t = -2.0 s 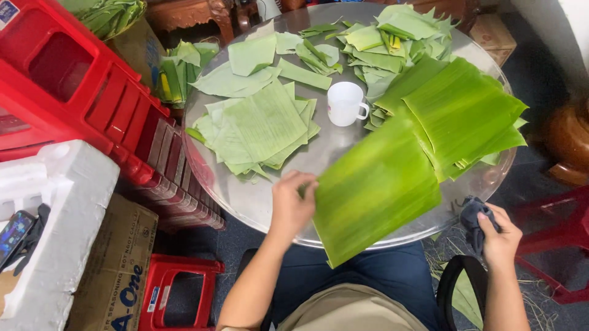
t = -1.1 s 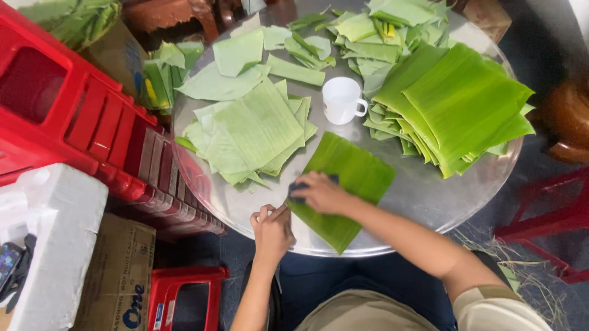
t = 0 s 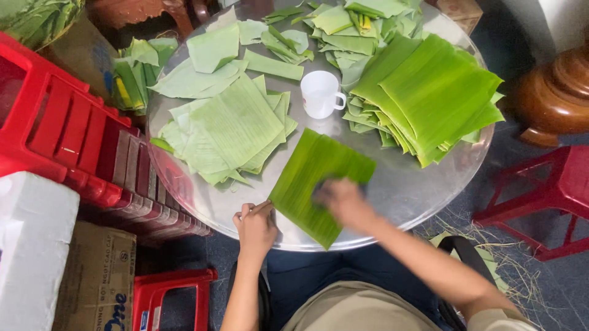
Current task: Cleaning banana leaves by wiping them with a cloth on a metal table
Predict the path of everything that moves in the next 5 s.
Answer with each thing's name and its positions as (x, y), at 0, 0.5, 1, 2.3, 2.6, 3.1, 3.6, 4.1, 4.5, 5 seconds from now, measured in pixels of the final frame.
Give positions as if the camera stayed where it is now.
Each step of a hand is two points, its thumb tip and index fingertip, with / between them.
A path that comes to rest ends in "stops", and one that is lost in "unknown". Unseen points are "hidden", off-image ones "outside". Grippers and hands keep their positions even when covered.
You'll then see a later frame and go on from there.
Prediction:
dark blue cloth: (333, 191) (362, 145) (378, 221) (397, 256) (394, 251) (399, 221) (276, 202) stops
square banana leaf piece: (322, 187) (319, 188) (326, 189) (442, 95) stops
square ribbed banana leaf piece: (236, 120) (236, 120) (236, 120) (241, 120) (240, 126) (324, 202) (335, 191) stops
left hand: (267, 215)/(275, 209) (281, 208)/(271, 194) (286, 198)/(289, 192) (288, 134)/(275, 132) (288, 142)/(287, 134) (318, 269)/(329, 266) (269, 236)/(272, 241) (261, 225)/(259, 212) (262, 224)/(261, 214) (268, 214)/(257, 198)
right hand: (318, 204)/(316, 202) (354, 156)/(347, 147) (374, 237)/(360, 231) (393, 256)/(380, 255) (396, 251)/(385, 247) (398, 224)/(390, 215) (277, 217)/(261, 210) (278, 216)/(265, 213) (278, 216)/(272, 215) (281, 212)/(276, 204)

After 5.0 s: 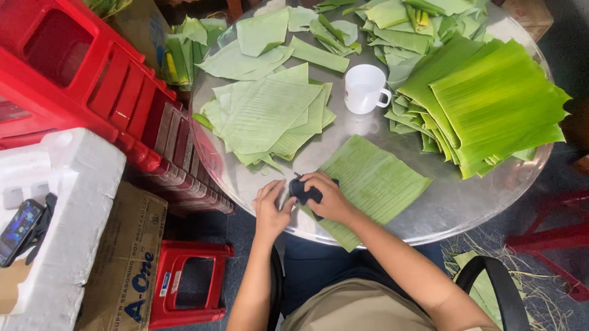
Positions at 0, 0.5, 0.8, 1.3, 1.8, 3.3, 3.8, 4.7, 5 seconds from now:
left hand: (295, 200)/(287, 183) (287, 192)/(288, 193) (255, 196)/(259, 197) (280, 215)/(264, 195) (214, 215)/(213, 215) (186, 213)/(167, 206) (289, 219)/(289, 201) (181, 229)/(153, 219) (257, 184)/(262, 172)
right hand: (308, 200)/(305, 191) (308, 200)/(304, 185) (309, 201)/(302, 178) (312, 194)/(306, 175) (312, 195)/(305, 178) (310, 198)/(306, 175) stops

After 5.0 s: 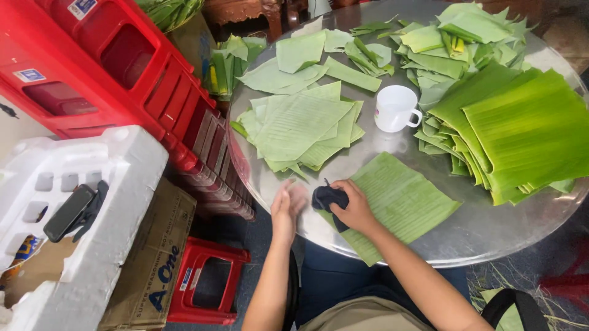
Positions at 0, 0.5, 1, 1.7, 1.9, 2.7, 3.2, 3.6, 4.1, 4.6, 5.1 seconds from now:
dark blue cloth: (330, 200) (328, 203) (336, 206) (399, 273) (378, 228) (334, 192) (397, 156) (357, 182) (331, 198) (413, 164) (391, 188)
square ribbed banana leaf piece: (392, 204) (392, 204) (392, 204) (391, 210) (388, 205) (389, 205) (380, 207) stops
left hand: (283, 193)/(288, 182) (290, 213)/(296, 213) (313, 218)/(317, 207) (358, 239)/(321, 199) (354, 241)/(318, 191) (351, 240)/(306, 192) stops
right hand: (332, 205)/(332, 187) (330, 208)/(318, 197) (333, 208)/(326, 210) (396, 265)/(387, 273) (376, 222)/(363, 218) (332, 183)/(324, 180) (385, 165)/(380, 156) (347, 187)/(340, 173) (323, 199)/(313, 184) (395, 166)/(397, 154) (385, 193)/(377, 175)

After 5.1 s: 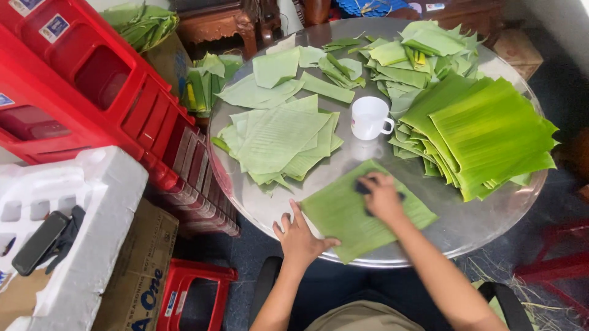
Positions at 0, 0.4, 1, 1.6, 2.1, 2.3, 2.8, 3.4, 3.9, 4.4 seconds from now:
dark blue cloth: (373, 190) (335, 205) (397, 177) (407, 199) (344, 231) (391, 208) (337, 227) (343, 227) (424, 249) (503, 254)
square ribbed banana leaf piece: (367, 209) (366, 208) (365, 208) (362, 206) (367, 205) (365, 207) (363, 201) (362, 195) (366, 207) (405, 217)
left hand: (339, 245)/(291, 202) (335, 243)/(291, 201) (337, 244)/(298, 202) (335, 243)/(307, 203) (347, 260)/(323, 225) (350, 261)/(323, 226) (345, 259)/(317, 219) (347, 267)/(317, 221) (355, 269)/(355, 260) (343, 234)/(344, 240)
right hand: (368, 196)/(359, 179) (329, 208)/(321, 194) (390, 186)/(386, 171) (399, 203)/(394, 187) (343, 238)/(330, 221) (388, 217)/(379, 199) (334, 237)/(321, 221) (347, 240)/(323, 227) (421, 237)/(409, 227) (471, 238)/(463, 226)

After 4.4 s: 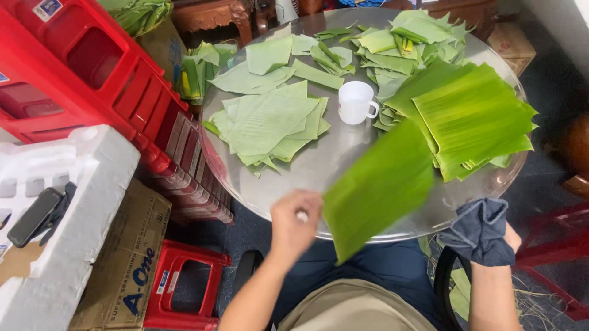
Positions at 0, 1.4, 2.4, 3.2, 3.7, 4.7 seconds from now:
dark blue cloth: (479, 232) (348, 141) (345, 181) (328, 217) (396, 200) (410, 220)
square ribbed banana leaf piece: (379, 188) (342, 187) (342, 183) (344, 179) (347, 185) (465, 111)
left hand: (321, 205)/(322, 210) (287, 205)/(293, 198) (295, 202)/(293, 197) (298, 200)/(292, 198) (298, 197)/(300, 189) (391, 107)/(381, 103)
right hand: (449, 217)/(443, 207) (340, 150)/(327, 136) (339, 192)/(325, 181) (324, 225)/(308, 215) (384, 208)/(367, 195) (406, 231)/(388, 218)

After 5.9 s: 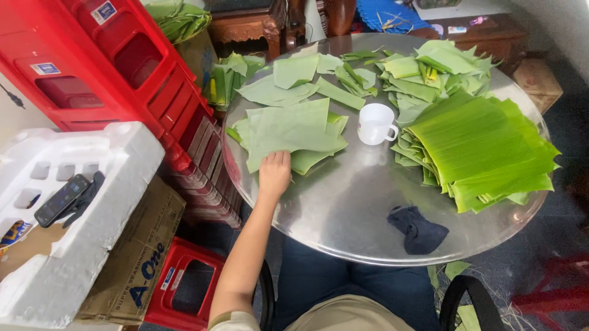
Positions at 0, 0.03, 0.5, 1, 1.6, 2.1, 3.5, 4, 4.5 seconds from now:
dark blue cloth: (419, 230) (419, 230) (419, 230) (419, 230) (417, 222) (356, 185) (335, 199) (339, 174) (353, 168)
tapered pale banana leaf piece: (290, 136) (291, 137) (357, 213) (349, 211) (350, 210) (360, 215) (361, 212) (360, 207) (361, 206)
left hand: (285, 165)/(286, 156) (285, 167)/(287, 157) (318, 228)/(321, 227) (310, 218)/(305, 215) (316, 223)/(304, 213) (324, 212)/(306, 176) (311, 208)/(314, 203) stops

